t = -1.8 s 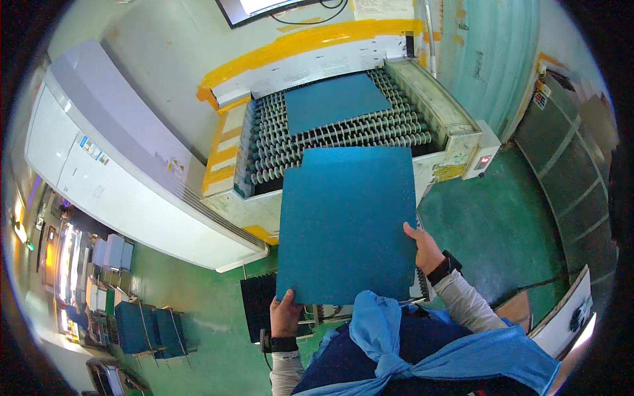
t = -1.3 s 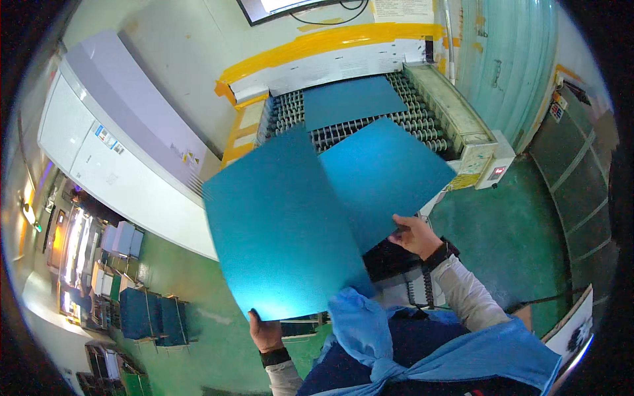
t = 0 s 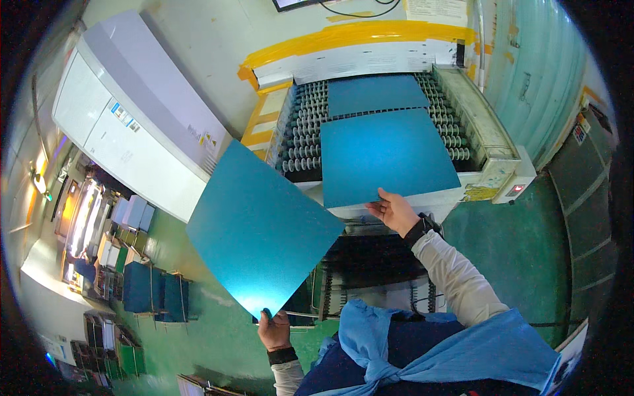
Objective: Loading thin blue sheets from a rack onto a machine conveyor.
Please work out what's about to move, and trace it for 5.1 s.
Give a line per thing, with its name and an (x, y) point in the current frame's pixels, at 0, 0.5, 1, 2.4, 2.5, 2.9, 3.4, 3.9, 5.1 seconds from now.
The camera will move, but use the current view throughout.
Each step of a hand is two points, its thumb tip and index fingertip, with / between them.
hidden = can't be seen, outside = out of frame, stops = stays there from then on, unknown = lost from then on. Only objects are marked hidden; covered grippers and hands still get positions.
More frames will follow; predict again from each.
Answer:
thin blue sheet: (386, 155) (386, 152) (384, 149) (373, 120) stops
thin blue sheet: (261, 228) (270, 225) (284, 221) (327, 225) (331, 225) (366, 216) (408, 228) (392, 246) (381, 215)
left hand: (260, 314)/(264, 312) (263, 313)/(268, 310) (272, 313)/(272, 303) (289, 312)/(289, 304) (289, 311)/(289, 303) (305, 279)/(314, 270) (354, 293)/(359, 289) (346, 302)/(350, 296) (349, 284)/(350, 279)
right hand: (381, 191)/(376, 194) (379, 191)/(377, 195) (378, 187)/(374, 191) (389, 226)/(381, 224) (391, 227)/(383, 224) (414, 241)/(407, 233) (419, 280)/(418, 271) (409, 296)/(401, 290) (400, 281)/(399, 274)

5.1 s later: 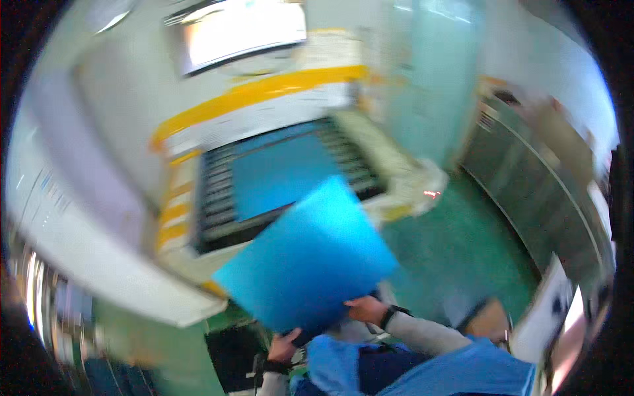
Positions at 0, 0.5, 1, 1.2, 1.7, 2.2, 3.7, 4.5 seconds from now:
left hand: (299, 329)/(299, 324) (303, 324)/(306, 317) (303, 321)/(304, 314) (304, 321)/(304, 312) (304, 320)/(306, 312) (305, 320)/(306, 313) (285, 310)/(302, 309) (298, 314)/(302, 308)
right hand: (348, 312)/(345, 307) (350, 307)/(347, 303) (362, 280)/(353, 289) (359, 281)/(352, 295) (354, 285)/(348, 290) (366, 282)/(357, 283) (360, 291)/(352, 289) (362, 286)/(354, 286)

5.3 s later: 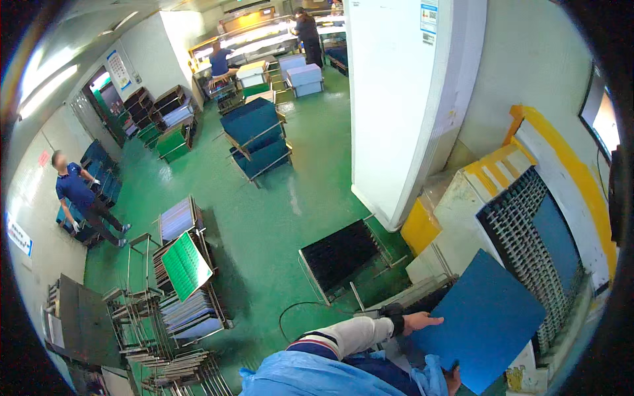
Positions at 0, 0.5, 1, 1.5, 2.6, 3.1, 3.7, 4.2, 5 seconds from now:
thin blue sheet: (479, 321) (481, 322) (482, 321) (481, 322) (541, 281) (547, 276) (548, 275) (555, 260) (555, 260)
left hand: (443, 319)/(441, 329) (442, 320)/(440, 328) (442, 320)/(442, 327) (440, 320)/(439, 327) (436, 313)/(435, 323) (434, 317)/(432, 324) (433, 318)/(431, 325) (435, 319)/(433, 326) (414, 339)/(423, 327)
right hand: (453, 369)/(449, 362) (455, 371)/(455, 363) (457, 372)/(455, 361) (459, 371)/(457, 360) (512, 311)/(505, 313) (522, 295)/(533, 288) (525, 297)/(537, 292) (446, 351)/(445, 347) (420, 360)/(428, 353)

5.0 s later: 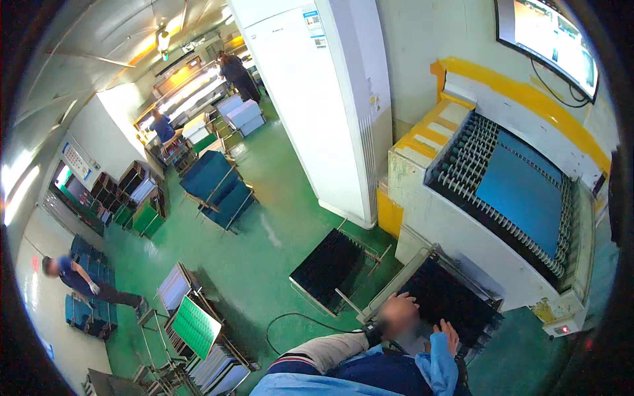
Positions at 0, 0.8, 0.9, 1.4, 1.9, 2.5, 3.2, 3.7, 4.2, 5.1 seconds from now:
left hand: (413, 319)/(417, 305) (408, 329)/(420, 306) (408, 331)/(422, 310) (407, 333)/(425, 313) stops
right hand: (432, 335)/(437, 326) (434, 343)/(441, 335) (433, 343)/(440, 335) (424, 349)/(427, 339) (419, 348)/(421, 339) (434, 336)/(439, 329) (415, 345)/(418, 336) (429, 338)/(434, 332) (413, 354)/(417, 347) (440, 339)/(445, 335)

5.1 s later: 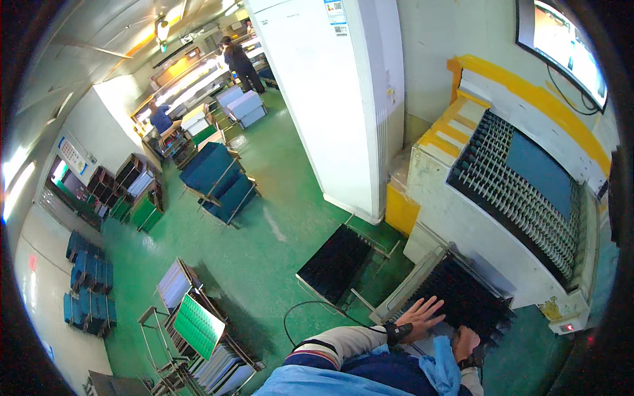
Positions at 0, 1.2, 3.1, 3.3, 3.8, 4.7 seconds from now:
thin blue sheet: hidden hidden (537, 218) (538, 217) (530, 194) (530, 194)
left hand: (425, 330)/(444, 313) (426, 321)/(441, 305) (386, 310)/(383, 298) (388, 311)/(385, 301) (382, 312)/(378, 301) (395, 313)/(393, 298)
right hand: (455, 337)/(459, 333) (456, 337)/(458, 335) (517, 242)/(506, 245) (514, 238)/(501, 241) (487, 269)/(474, 275) (454, 327)/(459, 322)

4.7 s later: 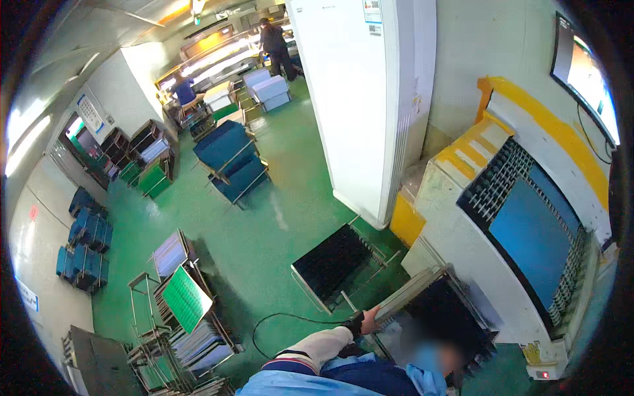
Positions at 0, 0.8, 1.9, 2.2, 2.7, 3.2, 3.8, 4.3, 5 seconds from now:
thin blue sheet: hidden hidden (522, 306) (503, 305) (489, 310) (494, 308) (496, 307) (500, 308) (513, 300)
left hand: (378, 324)/(378, 308) (378, 313)/(377, 312) (375, 327)/(370, 314) (374, 328)/(370, 315) (375, 328)/(368, 315) (373, 329)/(368, 313) (371, 324)/(367, 314) (364, 325)/(360, 310) (361, 322)/(356, 308)
right hand: (432, 352)/(438, 348) (435, 350)/(438, 348) (492, 371)/(501, 365) (480, 359)/(480, 354) (461, 352)/(455, 349) (468, 351)/(462, 350) (470, 349)/(465, 348) (468, 347)/(462, 345) (487, 334)/(482, 333)

